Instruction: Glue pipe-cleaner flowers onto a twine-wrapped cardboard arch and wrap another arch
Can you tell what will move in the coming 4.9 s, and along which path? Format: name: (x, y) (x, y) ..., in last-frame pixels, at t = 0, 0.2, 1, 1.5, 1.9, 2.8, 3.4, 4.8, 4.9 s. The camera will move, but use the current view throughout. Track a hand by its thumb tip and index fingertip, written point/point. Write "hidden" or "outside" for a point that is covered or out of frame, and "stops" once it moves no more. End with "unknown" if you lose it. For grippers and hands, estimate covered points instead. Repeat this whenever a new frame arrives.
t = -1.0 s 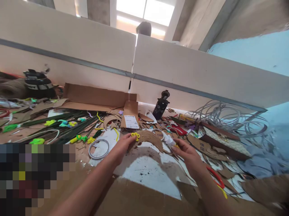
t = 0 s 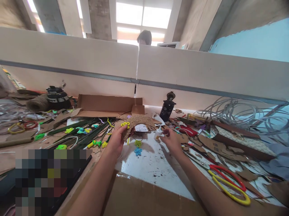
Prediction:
twine-wrapped cardboard arch: (140, 120) (140, 121) (144, 128) (153, 136) (153, 137) (149, 138) (149, 139) (156, 143) (154, 141)
blue pipe-cleaner flower: (138, 152) (138, 152) (142, 153) (154, 142) (154, 141) (150, 141) stops
left hand: (129, 126)/(129, 124) (129, 127)/(130, 125) (134, 133)/(134, 130) (147, 142)/(149, 138) (149, 143)/(151, 139) (152, 144)/(148, 141) stops
right hand: (161, 136)/(163, 132) (154, 142)/(153, 142) (146, 153)/(144, 151) (157, 142)/(154, 141) (159, 141)/(155, 139) (154, 143)/(153, 142) (156, 143)/(156, 143) (165, 134)/(162, 133) (169, 132)/(166, 132)

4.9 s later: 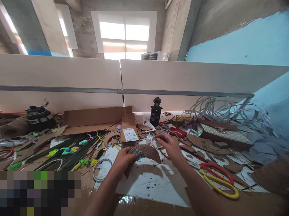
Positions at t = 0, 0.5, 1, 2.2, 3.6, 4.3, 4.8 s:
twine-wrapped cardboard arch: (144, 151) (135, 140) (139, 141) (151, 158) (151, 160) stops
white glue bottle with yellow label: (149, 140) (150, 139) hidden (166, 148) (164, 151) stops
blue pipe-cleaner flower: (139, 154) (127, 144) (131, 146) (146, 160) (147, 161) stops
left hand: (141, 154)/(139, 152) (129, 145)/(127, 145) (132, 147)/(131, 145) (147, 165)/(146, 160) (148, 166)/(147, 161) stops
right hand: (157, 139)/(155, 139) (150, 146)/(150, 140) unknown

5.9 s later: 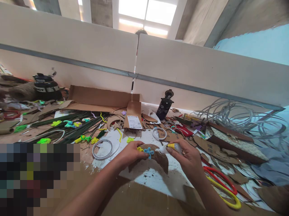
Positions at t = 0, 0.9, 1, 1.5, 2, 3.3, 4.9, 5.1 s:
twine-wrapped cardboard arch: (154, 152) (153, 152) (153, 152) (153, 152) (153, 150) (154, 152) (129, 126) (125, 123)
white glue bottle with yellow label: (170, 148) (170, 147) (171, 146) (171, 146) (170, 147) (169, 146) (165, 133) (160, 133)
blue pipe-cleaner flower: (149, 152) (149, 152) (148, 152) (149, 152) (148, 151) (150, 153) (123, 127) (118, 125)
left hand: (149, 157)/(149, 151) (149, 157)/(149, 152) (149, 157)/(149, 151) (149, 157)/(149, 151) (149, 156)/(149, 151) (150, 157)/(150, 152) (125, 132)/(123, 129) (119, 129)/(117, 125)
right hand: (167, 147)/(169, 147) (168, 146)/(170, 146) (168, 146)/(170, 146) (168, 146)/(170, 146) (168, 147)/(169, 146) (168, 146)/(168, 145) (160, 137)/(161, 132) unknown

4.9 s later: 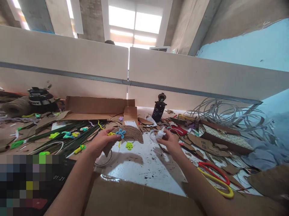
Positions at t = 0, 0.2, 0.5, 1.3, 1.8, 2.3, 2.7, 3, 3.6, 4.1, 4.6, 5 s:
twine-wrapped cardboard arch: (127, 132) (123, 130) (123, 129) (122, 127) (133, 137) (146, 147) stops
white glue bottle with yellow label: (161, 134) (157, 135) (150, 136) stops
blue pipe-cleaner flower: (121, 133) (116, 132) (116, 131) (114, 130) (127, 138) (141, 148) (142, 149) (141, 149) (142, 150) (142, 151) (142, 151) (141, 148)
lime-green pipe-cleaner flower: (129, 146) (129, 146) (129, 146) (131, 144) (146, 146) (149, 143) (148, 143) (148, 144) (148, 145) (148, 145) (148, 146) (149, 144)
left hand: (123, 138)/(121, 135) (118, 135)/(116, 132) (117, 134)/(116, 130) (116, 131)/(115, 128) (129, 140)/(127, 135) (143, 152)/(143, 144) (144, 153)/(144, 145) (144, 153)/(144, 146) (143, 153)/(144, 145) (144, 154)/(145, 146) (144, 154)/(144, 146) (141, 143)/(141, 142)

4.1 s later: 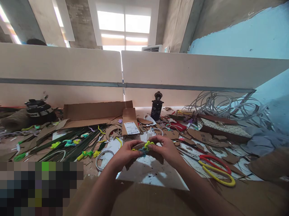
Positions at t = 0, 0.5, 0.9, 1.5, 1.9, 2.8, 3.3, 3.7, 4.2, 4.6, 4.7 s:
blue pipe-cleaner flower: (143, 151) (143, 151) (142, 148) (143, 149) (143, 147) (145, 145) (144, 146) (144, 148) (143, 150) (145, 147) (146, 147)
lime-green pipe-cleaner flower: (148, 145) (148, 145) (149, 143) (150, 144) (152, 142) (154, 139) (148, 145) (149, 144) (149, 143) (153, 141) (153, 141)
left hand: (145, 154)/(146, 146) (145, 153)/(145, 146) (141, 143)/(141, 142) (143, 148)/(139, 146) (141, 144)/(139, 145) (142, 143)/(139, 144) (149, 147)/(145, 147) (150, 147)/(146, 148) (144, 150)/(142, 144) (143, 145)/(141, 146) (142, 145)/(138, 147)
right hand: (148, 145)/(148, 142) (147, 146)/(149, 145) (148, 145)/(149, 143) (148, 146)/(151, 144) (149, 144)/(150, 143) (153, 139)/(152, 140) (147, 148)/(148, 147) (147, 147)/(150, 147) (150, 143)/(150, 143) stops

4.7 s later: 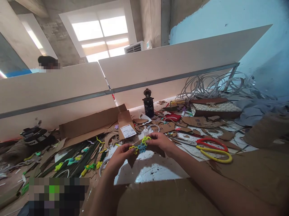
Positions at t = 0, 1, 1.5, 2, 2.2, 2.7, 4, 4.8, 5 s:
twine-wrapped cardboard arch: (144, 147) (139, 151) (145, 147) (149, 145) (149, 145) (145, 147) (139, 151) (141, 148) (143, 147)
blue pipe-cleaner flower: (142, 148) (134, 148) (138, 148) (142, 148) (142, 147) (137, 147) (135, 148) (137, 148) (139, 147)
lime-green pipe-cleaner flower: (146, 140) (138, 142) (142, 141) (145, 140) (145, 140) (141, 141) (139, 144) (141, 141) (143, 140)
left hand: (137, 148)/(136, 149) (130, 149)/(128, 150) (133, 149)/(132, 148) (136, 149)/(134, 148) (136, 148)/(134, 148) (132, 147)/(131, 148) (129, 146)/(130, 145) (131, 150)/(131, 143) (134, 149)/(133, 142)
right hand: (145, 142)/(147, 141) (157, 131)/(162, 135) (161, 138)/(159, 140) (158, 142)/(159, 145) (158, 142)/(158, 144) (160, 137)/(160, 144) (160, 144)/(160, 143) (159, 146)/(158, 145) (157, 146)/(156, 147)

